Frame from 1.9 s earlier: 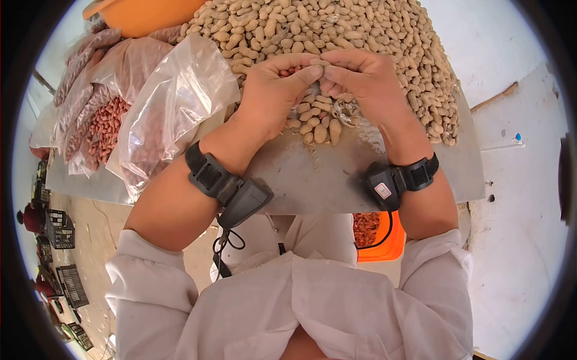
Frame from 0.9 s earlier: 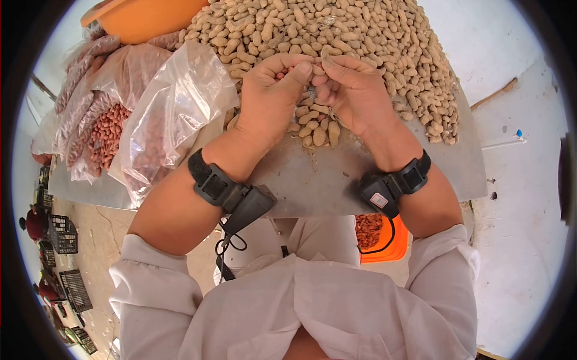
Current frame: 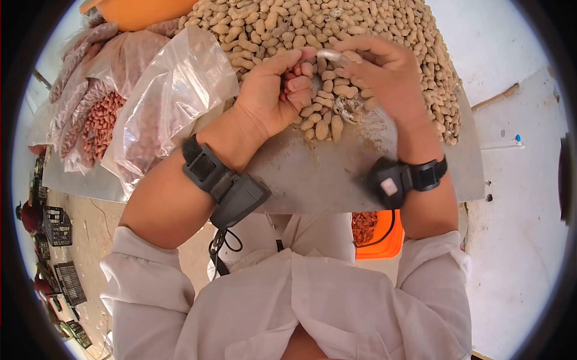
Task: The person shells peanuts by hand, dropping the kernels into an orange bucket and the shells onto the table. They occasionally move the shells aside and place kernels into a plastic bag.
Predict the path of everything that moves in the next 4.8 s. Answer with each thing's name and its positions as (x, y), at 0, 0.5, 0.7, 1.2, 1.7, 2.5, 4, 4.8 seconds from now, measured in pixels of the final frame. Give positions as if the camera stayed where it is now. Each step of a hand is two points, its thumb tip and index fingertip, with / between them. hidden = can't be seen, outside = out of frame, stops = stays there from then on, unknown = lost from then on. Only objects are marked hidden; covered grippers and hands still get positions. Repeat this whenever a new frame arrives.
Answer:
peanut pod: (332, 56) (357, 104) hidden hidden hidden hidden hidden hidden
peanut pod: (337, 128) (337, 128) (337, 130) (337, 125) (332, 68) (318, 61) hidden hidden
left hand: (296, 51)/(312, 54) (289, 49)/(306, 49) (288, 48)/(305, 48) (294, 48)/(305, 47) (325, 67)/(330, 67) (313, 67)/(322, 70) (292, 49)/(310, 52) (293, 49)/(309, 55)
right hand: (347, 61)/(339, 54) (371, 102)/(360, 98) (352, 121)/(340, 116) (350, 123)/(348, 113) (330, 79)/(342, 71) (326, 68)/(325, 70) (344, 110)/(335, 106) (322, 101)/(318, 95)

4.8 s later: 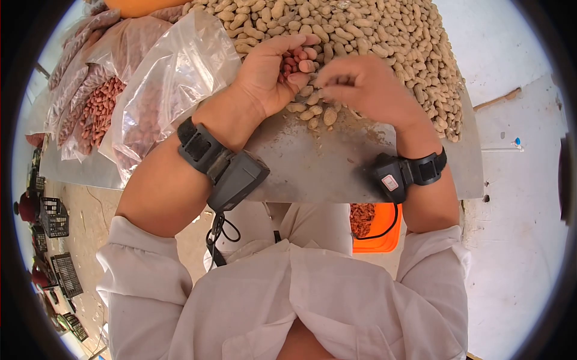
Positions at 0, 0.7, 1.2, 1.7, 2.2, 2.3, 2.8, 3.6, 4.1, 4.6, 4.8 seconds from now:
peanut pod: (330, 115) (343, 104) (340, 48) (330, 46) (329, 48) (329, 48) (340, 48) (312, 55) (344, 32) (359, 94) hidden
handful of red peanut kernels: (292, 64) (291, 63) (295, 57) (298, 52) (299, 54) (299, 54) (300, 54) (295, 68) (297, 67) (285, 63) (286, 60)
left hand: (301, 37)/(316, 44) (305, 37)/(313, 41) (326, 51)/(335, 47) (330, 50)/(334, 43) (325, 52)/(327, 51) (325, 52)/(328, 53) (325, 48)/(332, 48) (298, 39)/(304, 49) (299, 36)/(318, 44) (292, 31)/(306, 34) (295, 31)/(307, 33)
right hand: (328, 90)/(324, 83) (339, 118)/(337, 108) (347, 54)/(341, 43) (340, 54)/(335, 51) (337, 55)/(337, 58) (338, 55)/(337, 61) (349, 37)/(334, 48) (329, 58)/(324, 43) (351, 38)/(342, 27) (370, 97)/(366, 92) (354, 93)/(356, 91)

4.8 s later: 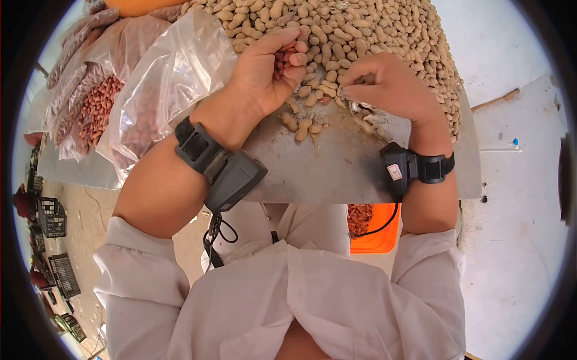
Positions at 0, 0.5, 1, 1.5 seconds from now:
peanut pod: (327, 91) (330, 90) (342, 50) (331, 47)
handful of red peanut kernels: (284, 60) (287, 65) (293, 69) hidden
left hand: (293, 31)/(306, 33) (299, 32)/(308, 35) (311, 43)/(317, 41) (325, 53)/(326, 52)
right hand: (352, 93)/(354, 91) (336, 93)/(327, 82) (348, 51)/(334, 45) (345, 45)/(337, 36)

